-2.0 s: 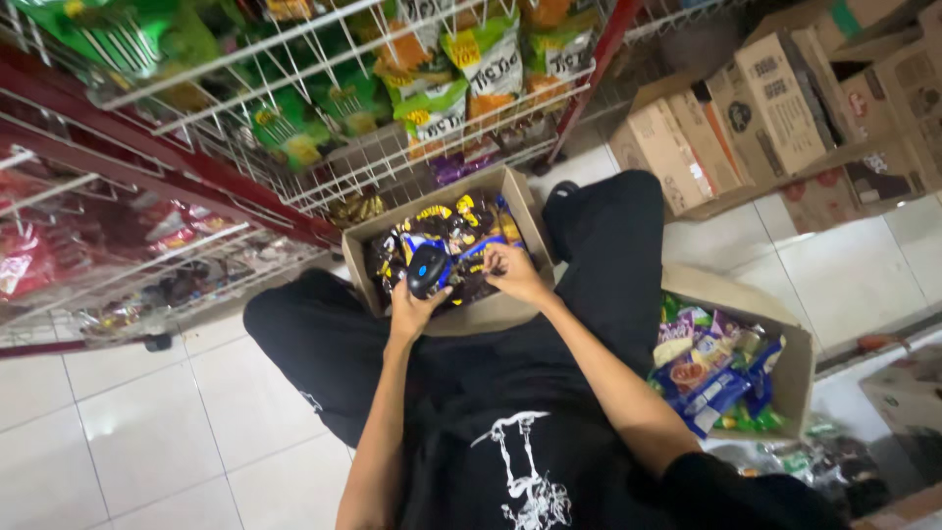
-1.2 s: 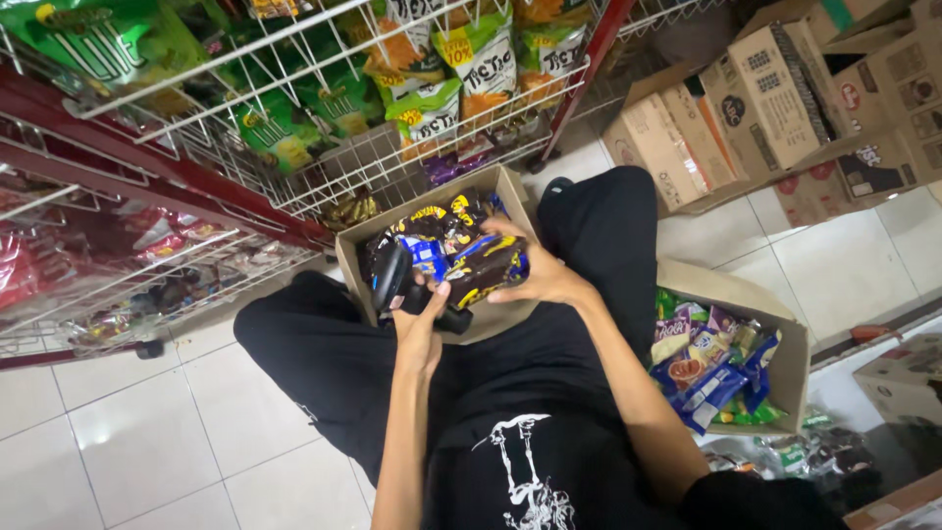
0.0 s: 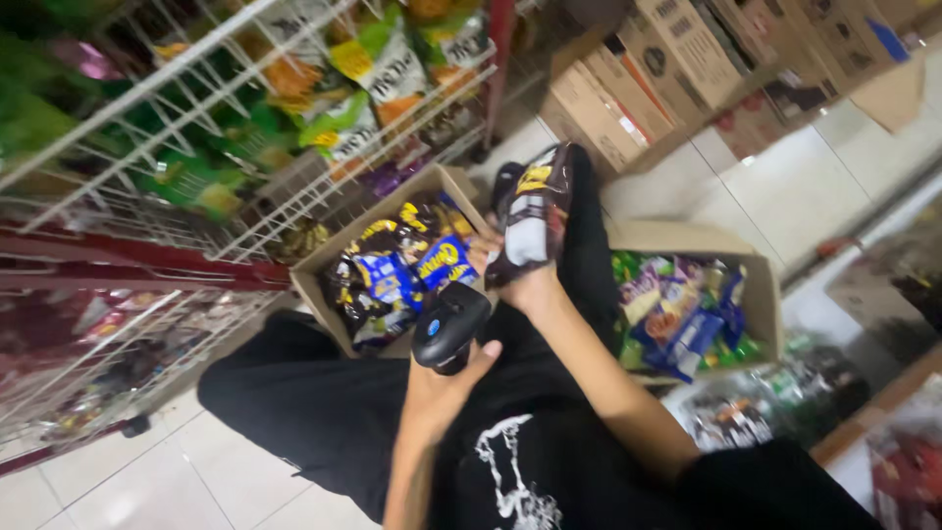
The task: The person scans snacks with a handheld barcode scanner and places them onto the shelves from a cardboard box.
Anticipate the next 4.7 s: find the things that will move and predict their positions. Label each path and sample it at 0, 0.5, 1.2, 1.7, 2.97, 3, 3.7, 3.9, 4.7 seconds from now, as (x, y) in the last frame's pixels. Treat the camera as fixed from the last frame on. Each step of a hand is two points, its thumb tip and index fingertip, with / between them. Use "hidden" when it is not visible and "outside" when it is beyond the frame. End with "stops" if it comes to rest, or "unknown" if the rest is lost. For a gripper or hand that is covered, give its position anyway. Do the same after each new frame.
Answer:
black handheld barcode scanner: (450, 327) (372, 314) (240, 250) outside hidden hidden hidden (261, 68) (292, 298)
dark brown Chitato chip bag: (533, 213) (458, 243) (427, 155) hidden hidden hidden hidden hidden hidden
left hand: (499, 345)/(475, 350) (414, 302)/(400, 298) (341, 207)/(327, 233) unknown
right hand: (550, 209)/(497, 222) (509, 232)/(463, 234) (437, 205)/(425, 151) unknown

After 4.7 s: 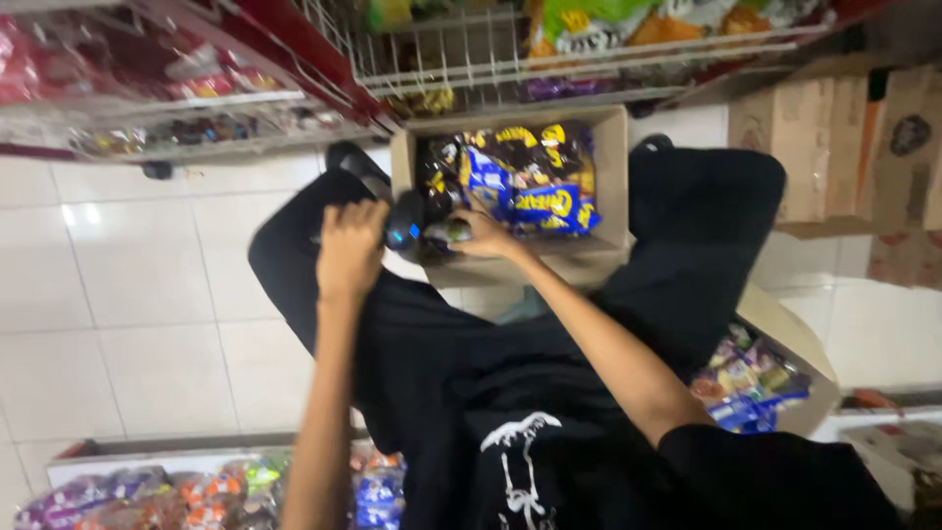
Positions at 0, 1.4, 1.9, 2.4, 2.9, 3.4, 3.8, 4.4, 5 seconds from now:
black handheld barcode scanner: (406, 225) (486, 269) (480, 259) (556, 380) (571, 383) (541, 320) (537, 343) (563, 386) (523, 320)
dark brown Chitato chip bag: (446, 236) (563, 289) (649, 269) (681, 256) (642, 261) (627, 287) (624, 282) (729, 276) (635, 296)
left hand: (378, 250)/(383, 215) (542, 319)/(520, 268) (534, 296)/(518, 282) (569, 413)/(565, 383) (586, 414)/(586, 377) (602, 354)/(579, 347) (588, 353)/(572, 344) (571, 415)/(567, 385) (591, 362)/(557, 336)
right hand: (454, 247)/(453, 225) (592, 289)/(605, 230) (646, 272)/(642, 252) (703, 251)/(687, 229) (677, 258)/(648, 237) (674, 289)/(643, 258) (634, 274)/(619, 252) (694, 282)/(727, 250) (665, 303)/(632, 272)

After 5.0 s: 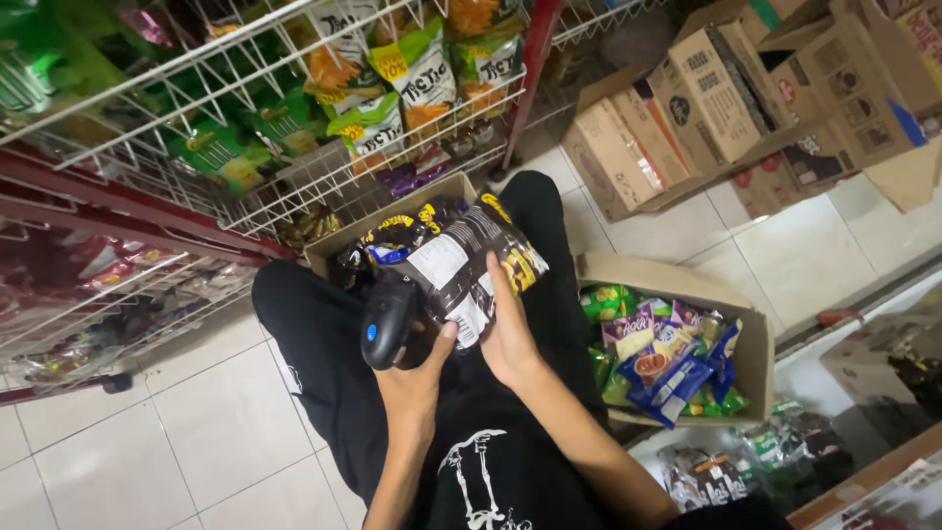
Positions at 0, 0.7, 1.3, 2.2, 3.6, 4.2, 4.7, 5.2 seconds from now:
black handheld barcode scanner: (389, 321) (347, 261) outside outside hidden outside outside (347, 243)
dark brown Chitato chip bag: (474, 268) (471, 244) hidden hidden hidden hidden hidden hidden
left hand: (455, 330)/(425, 323) (407, 302)/(374, 264) (294, 4)/outside unknown
right hand: (496, 263)/(472, 254) (498, 259)/(509, 186) outside unknown

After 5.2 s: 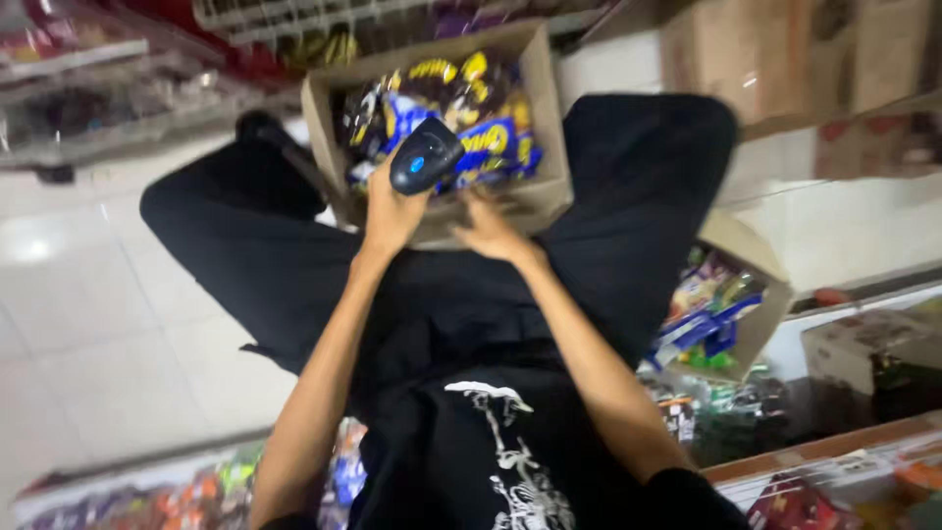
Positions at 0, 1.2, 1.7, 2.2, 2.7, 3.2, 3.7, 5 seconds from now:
black handheld barcode scanner: (424, 156) (374, 183) (382, 170) (429, 231) (433, 233) (429, 237) (433, 243) (414, 209)
dark brown Chitato chip bag: hidden (467, 176) (469, 175) (496, 159) (484, 167) (469, 159) (468, 165) (479, 220)
left hand: (431, 178)/(424, 142) (413, 186)/(390, 173) (429, 189)/(409, 175) (434, 253)/(425, 216) (437, 250)/(430, 217) (426, 251)/(424, 221) (425, 259)/(429, 222) (445, 233)/(434, 217)
right hand: (453, 229)/(458, 191) (496, 164)/(504, 142) (479, 183)/(489, 150) (503, 169)/(511, 136) (493, 171)/(490, 147) (478, 165)/(476, 142) (476, 173)/(474, 149) (448, 194)/(447, 179)

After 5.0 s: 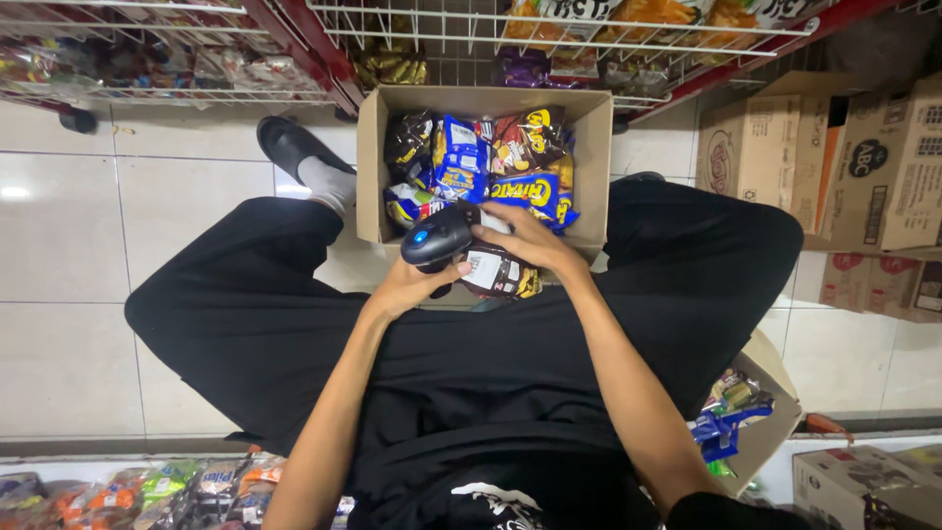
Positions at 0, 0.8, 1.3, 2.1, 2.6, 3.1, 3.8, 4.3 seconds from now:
black handheld barcode scanner: (437, 238) (448, 281) (461, 282) (460, 282) (454, 290) (452, 286) (457, 292) (398, 222)
dark brown Chitato chip bag: (500, 262) (521, 256) (519, 253) (520, 254) (520, 252) (513, 250) (519, 257) (486, 248)
left hand: (465, 270)/(455, 251) (425, 294)/(442, 257) (440, 292)/(455, 261) (436, 293)/(452, 261) (426, 295)/(445, 262) (426, 300)/(446, 263) (426, 291)/(447, 270) (443, 253)/(429, 234)
right hand: (475, 230)/(474, 213) (484, 245)/(510, 219) (484, 250)/(513, 215) (489, 269)/(514, 214) (491, 267)/(516, 213) (497, 276)/(516, 210) (499, 283)/(513, 219) (476, 245)/(485, 219)

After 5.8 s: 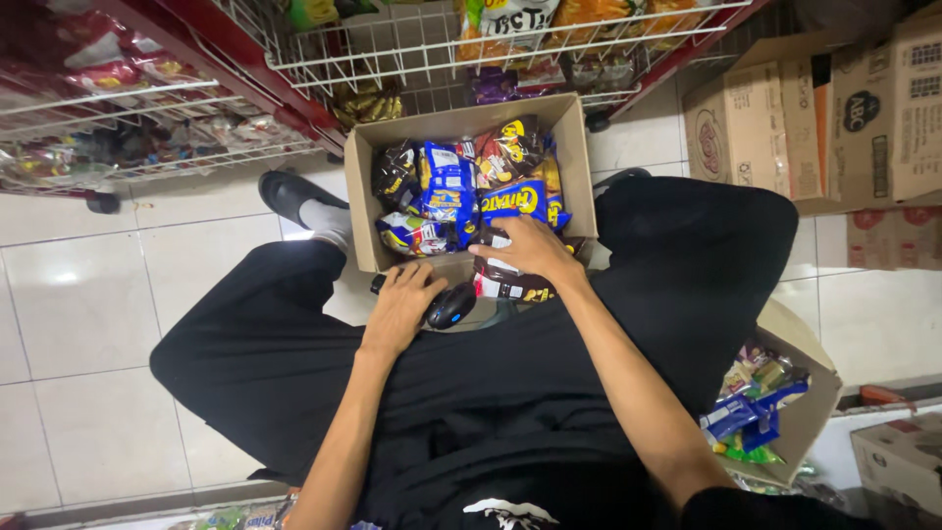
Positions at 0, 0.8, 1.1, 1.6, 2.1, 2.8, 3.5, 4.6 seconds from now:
black handheld barcode scanner: (449, 306) (430, 281) (398, 250) (455, 95) hidden hidden hidden hidden
dark brown Chitato chip bag: (512, 266) (503, 263) (502, 247) (644, 144) hidden hidden hidden hidden
left hand: (424, 301)/(444, 280) (420, 307)/(427, 269) (428, 251)/(429, 252) (518, 190)/(494, 134) unknown
right hand: (473, 251)/(493, 233) (466, 234)/(482, 226) (510, 252)/(528, 230) (714, 358)/(911, 103) unknown

